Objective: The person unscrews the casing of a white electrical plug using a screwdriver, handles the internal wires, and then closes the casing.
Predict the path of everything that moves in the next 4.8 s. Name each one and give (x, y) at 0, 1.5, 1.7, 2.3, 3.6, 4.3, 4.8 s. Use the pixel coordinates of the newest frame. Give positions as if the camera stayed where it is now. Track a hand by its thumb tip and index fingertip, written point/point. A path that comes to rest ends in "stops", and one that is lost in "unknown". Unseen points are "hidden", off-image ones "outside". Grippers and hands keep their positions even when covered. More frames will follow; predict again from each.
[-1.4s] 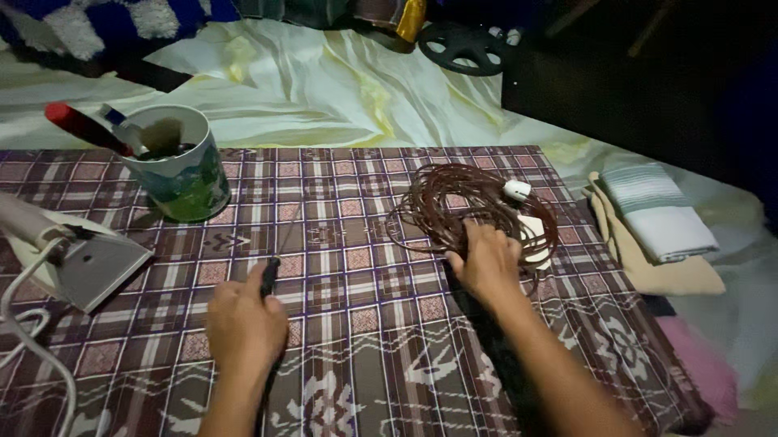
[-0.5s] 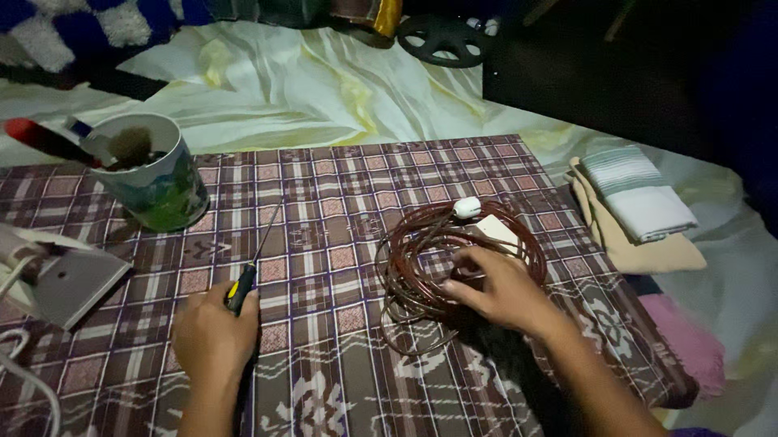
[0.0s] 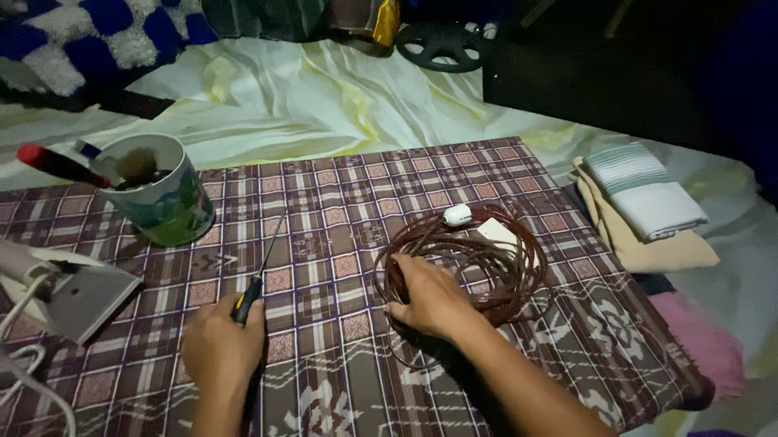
black and yellow screwdriver: (257, 280) (457, 260) (453, 267) (409, 287) (419, 328) (420, 343) (417, 352)
coiled brown extension cord: (463, 269) (441, 284) (448, 290) (455, 337) (450, 349) stops
white electrical plug: (457, 216) (402, 228) (399, 239) (389, 293) (275, 314) stops
left hand: (258, 305)/(238, 299) (382, 283)/(359, 266) (387, 307)/(362, 275) (409, 380)/(377, 354) (253, 317)/(270, 295) (276, 325)/(270, 294) (277, 326)/(270, 295)
right hand: (386, 311)/(398, 254) (449, 271)/(439, 270) (438, 286)/(436, 282) (385, 322)/(408, 299) (425, 349)/(424, 313) (425, 363)/(428, 330) (422, 374)/(425, 338)

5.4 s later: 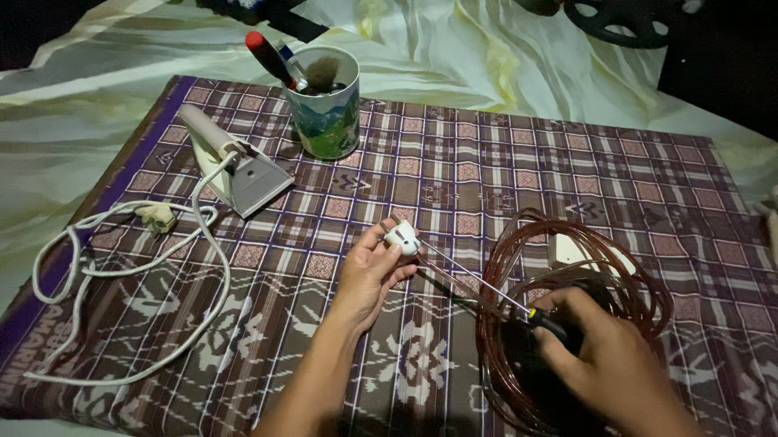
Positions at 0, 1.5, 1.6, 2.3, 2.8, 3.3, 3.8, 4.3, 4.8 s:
black and yellow screwdriver: (532, 314) (537, 314) (541, 307) (557, 278) (559, 278) (558, 270) (563, 269) (566, 272) (559, 271)
white electrical plug: (402, 238) (405, 245) (408, 246) (414, 250) stops
left hand: (399, 245)/(399, 221) (413, 258)/(403, 226) (414, 260)/(404, 227) (411, 254)/(406, 230) (415, 259)/(412, 234) stops
right hand: (539, 336)/(547, 306) (547, 333)/(544, 303) (554, 331)/(549, 302) (590, 285)/(597, 274) (592, 285)/(596, 279) (590, 286)/(601, 269) (610, 268)/(611, 265) (610, 269)/(613, 269) (598, 272)/(606, 265)

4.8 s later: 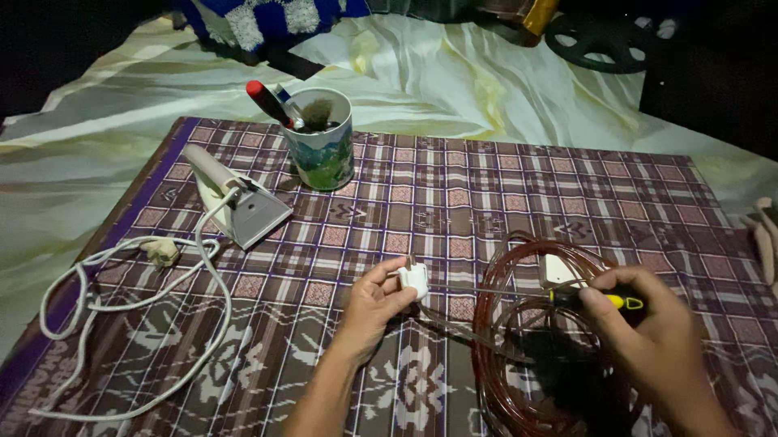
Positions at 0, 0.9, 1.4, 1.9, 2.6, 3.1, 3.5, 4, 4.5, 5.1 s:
black and yellow screwdriver: (553, 296) (549, 295) (549, 291) (546, 289) (547, 288) (545, 286) (547, 287) (545, 283) (570, 272) (516, 273)
right hand: (590, 297)/(597, 289) (584, 298)/(583, 291) (582, 293)/(580, 289) (579, 289)/(578, 286) (581, 282)/(576, 285) (583, 274)/(577, 284) (586, 277)/(581, 283) (577, 280)/(573, 281) (607, 269)/(599, 268) (496, 299)/(498, 303)

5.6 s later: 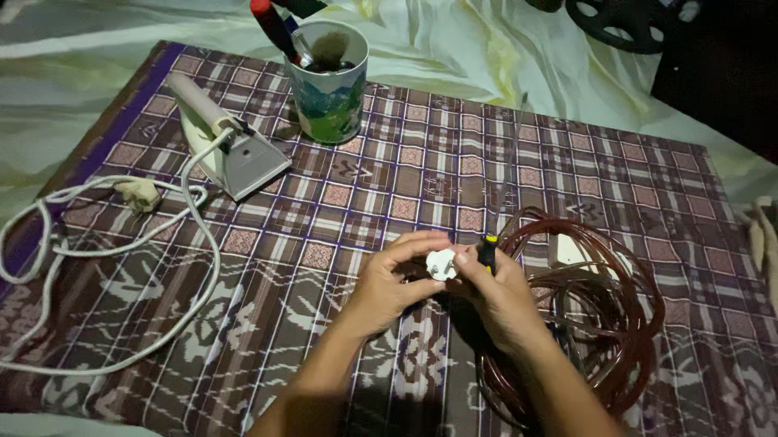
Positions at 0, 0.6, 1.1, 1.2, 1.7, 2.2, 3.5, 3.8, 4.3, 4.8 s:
black and yellow screwdriver: (490, 239) (499, 202) (492, 206) (492, 206) (487, 208) stops
white electrical plug: (441, 263) (448, 228) (445, 231) stops
left hand: (443, 288)/(448, 248) (449, 251)/(450, 206) (448, 246)/(455, 210) (448, 247)/(455, 210) (438, 242)/(444, 214) stops
right hand: (463, 256)/(454, 257) (465, 220)/(472, 229) (462, 226)/(459, 228) stops

